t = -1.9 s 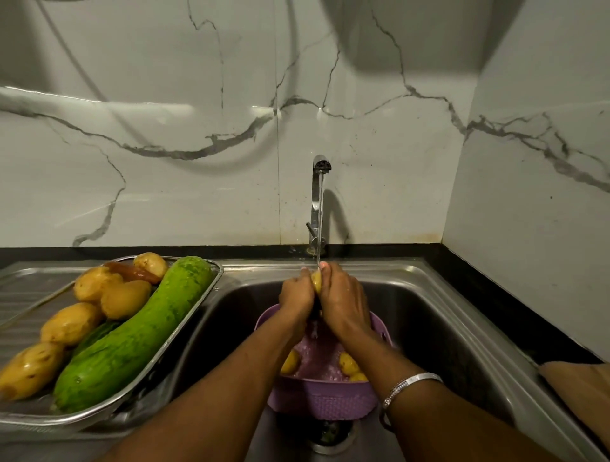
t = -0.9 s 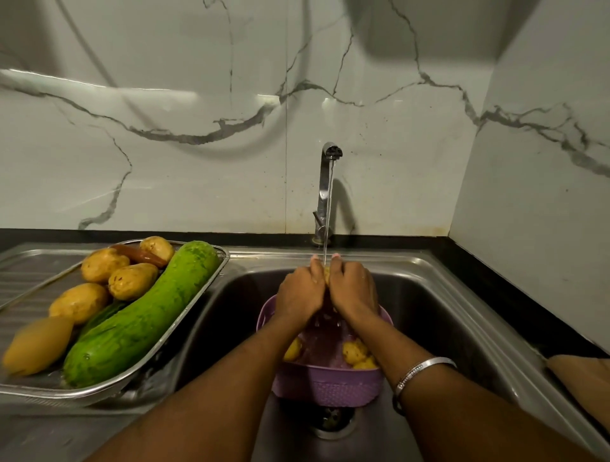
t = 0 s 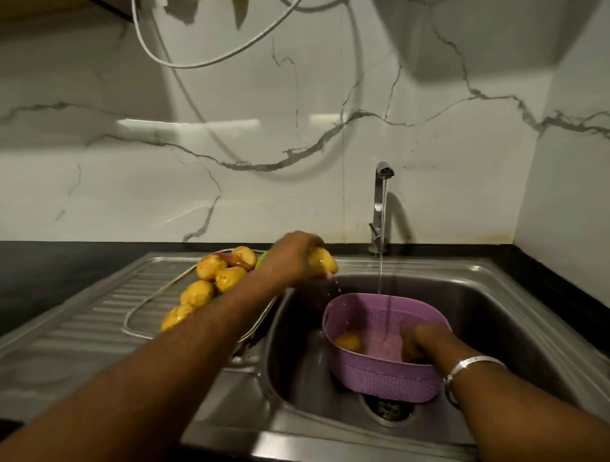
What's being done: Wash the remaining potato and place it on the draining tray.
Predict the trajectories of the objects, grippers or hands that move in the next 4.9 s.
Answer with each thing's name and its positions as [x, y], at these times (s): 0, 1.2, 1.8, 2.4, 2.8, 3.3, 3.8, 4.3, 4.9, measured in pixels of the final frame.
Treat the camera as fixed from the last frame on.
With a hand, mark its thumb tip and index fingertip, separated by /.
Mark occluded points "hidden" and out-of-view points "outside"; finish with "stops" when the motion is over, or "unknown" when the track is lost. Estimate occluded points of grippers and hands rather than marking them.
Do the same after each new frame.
round pale potato: [322, 260] [208, 294] stops
long spotted potato: hidden [385, 288] [388, 267] [392, 287] [396, 288] [378, 278] [380, 280] [384, 285] [389, 290]
left hand: [331, 277]/[324, 247] [378, 281]/[403, 305] [391, 267]/[395, 270] [382, 269]/[395, 276] [391, 291]/[400, 285] [379, 285]/[381, 276] [380, 284]/[384, 277] [376, 260]/[385, 277] [392, 266]/[384, 294]
right hand: [409, 355]/[405, 337] [391, 286]/[386, 295] [397, 254]/[383, 266] [401, 260]/[386, 275] [416, 268]/[406, 281] [387, 269]/[379, 275] [386, 269]/[375, 278] [383, 263]/[384, 287] [399, 259]/[393, 289]

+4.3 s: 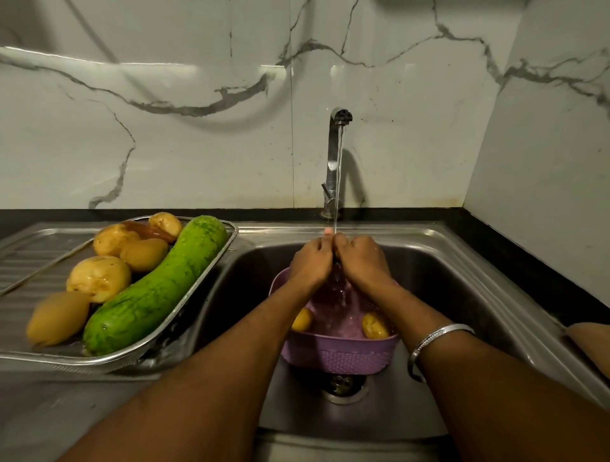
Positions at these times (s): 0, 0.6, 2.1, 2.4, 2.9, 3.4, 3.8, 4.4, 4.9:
long spotted potato: [337, 253] [343, 258] [339, 242] [333, 234] [322, 276] [234, 206] [138, 241] [155, 241] [155, 241]
oblong yellow potato: [375, 326] [375, 326] [375, 326] [375, 326] [375, 326] [356, 316] [342, 309] [336, 263] [341, 256]
left hand: [329, 226]/[338, 244] [347, 232]/[337, 263] [324, 219]/[332, 241] [320, 223]/[343, 242] [318, 278]/[318, 270] [227, 196]/[236, 187] [121, 225]/[137, 222] [323, 239]/[327, 248] [335, 245]/[344, 246]
right hand: [337, 229]/[337, 256] [354, 224]/[346, 258] [355, 221]/[337, 250] [347, 214]/[338, 232] [337, 277]/[334, 266] [358, 328]/[357, 318] [345, 325]/[338, 310] [331, 252]/[324, 266] [342, 242]/[335, 250]

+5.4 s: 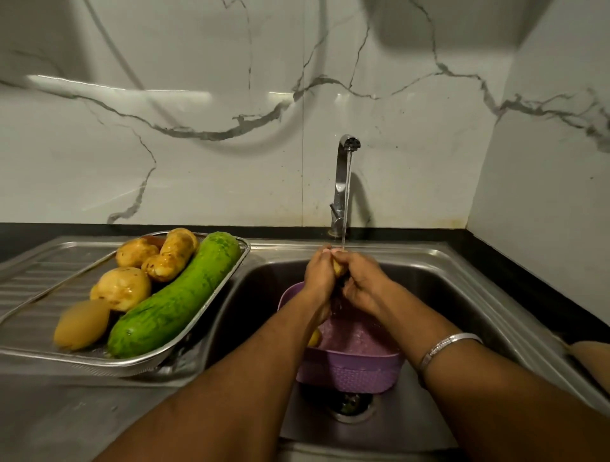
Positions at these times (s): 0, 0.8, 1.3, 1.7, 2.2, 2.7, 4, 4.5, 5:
oblong yellow potato: [338, 267] [345, 261] [351, 267] [341, 261] [344, 267] [346, 266] [333, 248] [318, 298] [186, 194]
left hand: [330, 253]/[341, 248] [337, 258]/[350, 253] [348, 251]/[358, 258] [329, 244]/[345, 252] [335, 255]/[349, 269] [335, 260]/[338, 256] [333, 243]/[334, 247] [319, 315]/[319, 288] [197, 218]/[185, 180]
right hand: [332, 254]/[324, 253] [340, 244]/[339, 255] [363, 243]/[349, 263] [351, 239]/[346, 250] [340, 272]/[331, 253] [337, 273]/[338, 256] [349, 243]/[344, 252] [339, 309]/[344, 310] [340, 314]/[343, 317]

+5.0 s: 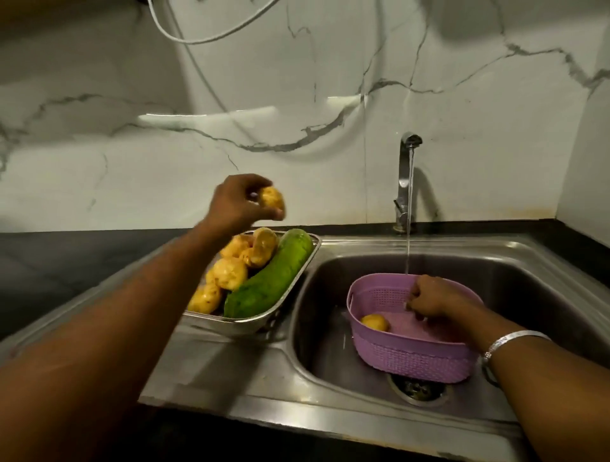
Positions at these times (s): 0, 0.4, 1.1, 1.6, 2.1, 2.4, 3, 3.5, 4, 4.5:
oblong yellow potato: [271, 199] [229, 245] [222, 251] stops
small yellow potato: [375, 323] [375, 323] hidden hidden [410, 294] [410, 285] [411, 267] [423, 270] [408, 269] [419, 258]
left hand: [282, 217]/[271, 188] [229, 251]/[223, 245] [395, 332]/[388, 322] [399, 329]/[395, 321] [397, 282]/[404, 296] [388, 243]/[399, 266] [397, 257]/[412, 281] [423, 246]/[413, 267] [392, 253]/[402, 267] [407, 228]/[406, 242]
right hand: [408, 306]/[411, 309] [409, 307]/[412, 311] [412, 313]/[416, 316] [409, 354]/[418, 349] [415, 269]/[415, 298] [406, 244]/[402, 260] [422, 238]/[424, 266] [433, 251]/[419, 280] [418, 244]/[418, 270] [424, 245]/[410, 267]

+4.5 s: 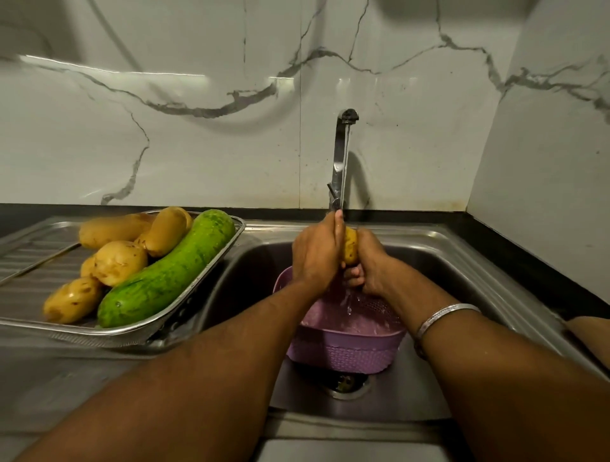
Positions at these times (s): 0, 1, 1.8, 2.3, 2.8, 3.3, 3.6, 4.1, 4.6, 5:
small yellow potato: [349, 246] hidden [337, 250] [336, 241] [336, 248] [337, 255] [334, 246] [334, 257] [328, 260] [338, 278]
left hand: [338, 212]/[337, 229] [357, 234]/[352, 240] [327, 227]/[330, 236] [330, 229]/[338, 218] [331, 244]/[344, 248] [329, 237]/[341, 245] [325, 228]/[339, 224] [335, 253]/[328, 243] [331, 261]/[328, 242] [337, 269]/[335, 255]
right hand: [355, 232]/[340, 255] [352, 238]/[347, 256] [343, 230]/[338, 255] [350, 221]/[339, 234] [325, 270]/[336, 255] unknown

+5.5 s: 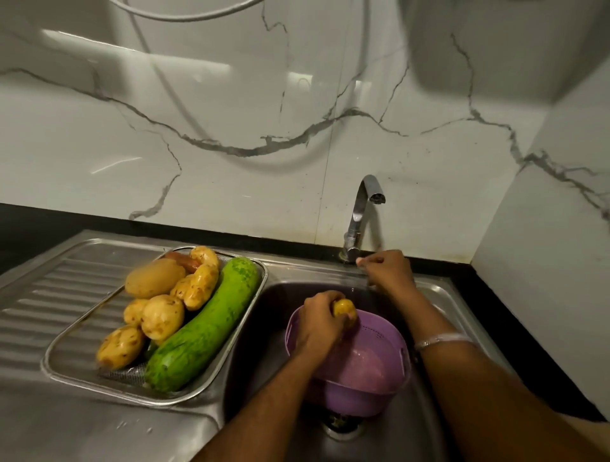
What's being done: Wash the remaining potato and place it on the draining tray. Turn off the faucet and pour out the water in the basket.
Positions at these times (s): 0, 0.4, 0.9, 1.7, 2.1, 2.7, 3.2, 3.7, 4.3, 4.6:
small yellow potato: [344, 311] [344, 313] [180, 296] [123, 343] stops
purple plastic basket: [350, 362] [350, 364] [347, 358] [346, 359] [346, 358] [346, 365] [343, 358] [345, 332] [354, 330] [352, 335]
left hand: [349, 315]/[346, 296] [357, 329]/[346, 302] [186, 302]/[184, 277] [270, 316]/[281, 291] [306, 354]/[287, 335] [289, 366]/[287, 358] [309, 380]/[300, 358] [313, 299]/[299, 317] [336, 318]/[306, 283] [340, 351]/[309, 283]
right hand: [355, 259]/[359, 268] [373, 348]/[383, 346] [378, 345]/[388, 349] [384, 352]/[366, 342] [389, 359]/[374, 339] [385, 344]/[400, 340] [401, 352]/[397, 353] [406, 304]/[401, 304] [413, 296]/[411, 308] [410, 301]/[407, 314]

